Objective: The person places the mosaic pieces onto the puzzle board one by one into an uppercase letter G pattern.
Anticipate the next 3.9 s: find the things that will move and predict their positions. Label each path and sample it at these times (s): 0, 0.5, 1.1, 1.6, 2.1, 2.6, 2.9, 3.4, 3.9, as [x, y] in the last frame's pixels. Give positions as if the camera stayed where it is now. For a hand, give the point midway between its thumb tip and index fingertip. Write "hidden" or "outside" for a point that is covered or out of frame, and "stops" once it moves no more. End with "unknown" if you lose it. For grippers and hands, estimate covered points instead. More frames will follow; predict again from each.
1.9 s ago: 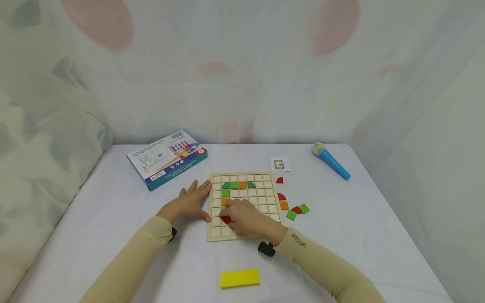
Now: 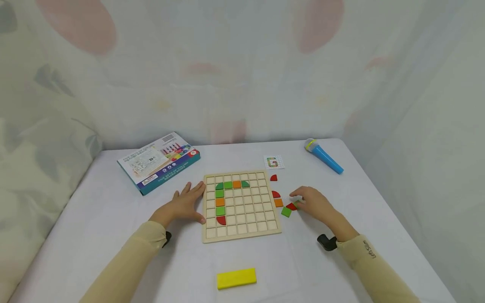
green square tile: [298, 204] [299, 205] [262, 200] [234, 218] stops
right hand: [287, 202] [294, 208] [256, 203] [227, 220] [224, 222] [227, 219] [241, 211] [271, 205] [273, 205]

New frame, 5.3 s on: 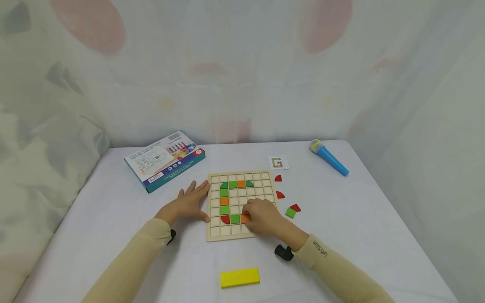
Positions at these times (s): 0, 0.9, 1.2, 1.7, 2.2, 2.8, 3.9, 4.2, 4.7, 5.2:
red quarter-circle tile: [296, 207] [296, 207] [296, 207] [295, 207] [295, 207] [297, 207] [299, 207] [299, 206] [284, 203] [255, 215]
right hand: [240, 220] [240, 220] [245, 218] [280, 210] [291, 209] [290, 209] [292, 211] [292, 211] [276, 208] [248, 218]

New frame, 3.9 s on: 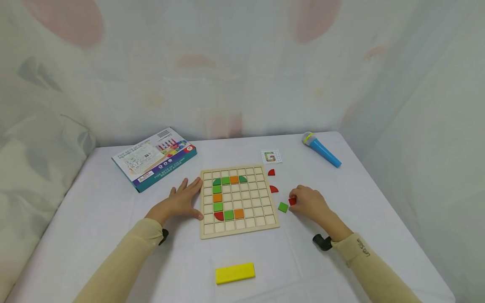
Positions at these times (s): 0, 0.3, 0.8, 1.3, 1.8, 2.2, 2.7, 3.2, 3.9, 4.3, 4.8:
red quarter-circle tile: [293, 201] [292, 200] [278, 198] [249, 211] stops
green square tile: [283, 207] [283, 207] [283, 207] [283, 207] [283, 207] [283, 207] [283, 207] [283, 207] [277, 201] [252, 199] [247, 202]
right hand: [285, 205] [285, 205] [270, 203] [242, 214] [239, 215] [240, 216] [256, 206] [280, 204] [271, 204] [246, 202] [240, 203]

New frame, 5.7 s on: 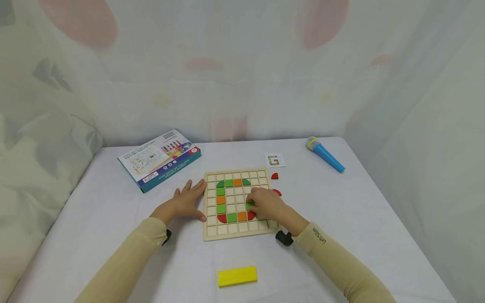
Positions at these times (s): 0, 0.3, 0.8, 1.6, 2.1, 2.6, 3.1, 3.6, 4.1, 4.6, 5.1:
red quarter-circle tile: [278, 193] [278, 193] [278, 193] [263, 188] [248, 193] [248, 196] stops
right hand: [242, 207] [252, 201] [273, 194] [256, 192] [240, 198] [239, 198] [261, 182] [269, 179] stops

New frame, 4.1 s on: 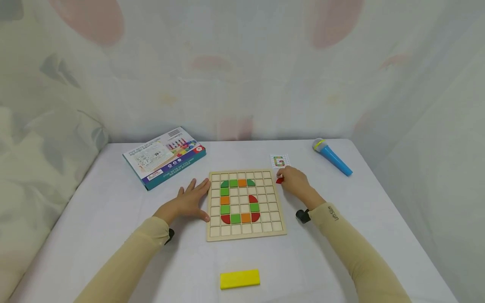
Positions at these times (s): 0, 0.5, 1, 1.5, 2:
red quarter-circle tile: [280, 180] [279, 181] [278, 184] [279, 184] [255, 186]
right hand: [276, 181] [276, 182] [276, 183] [275, 186] [252, 189]

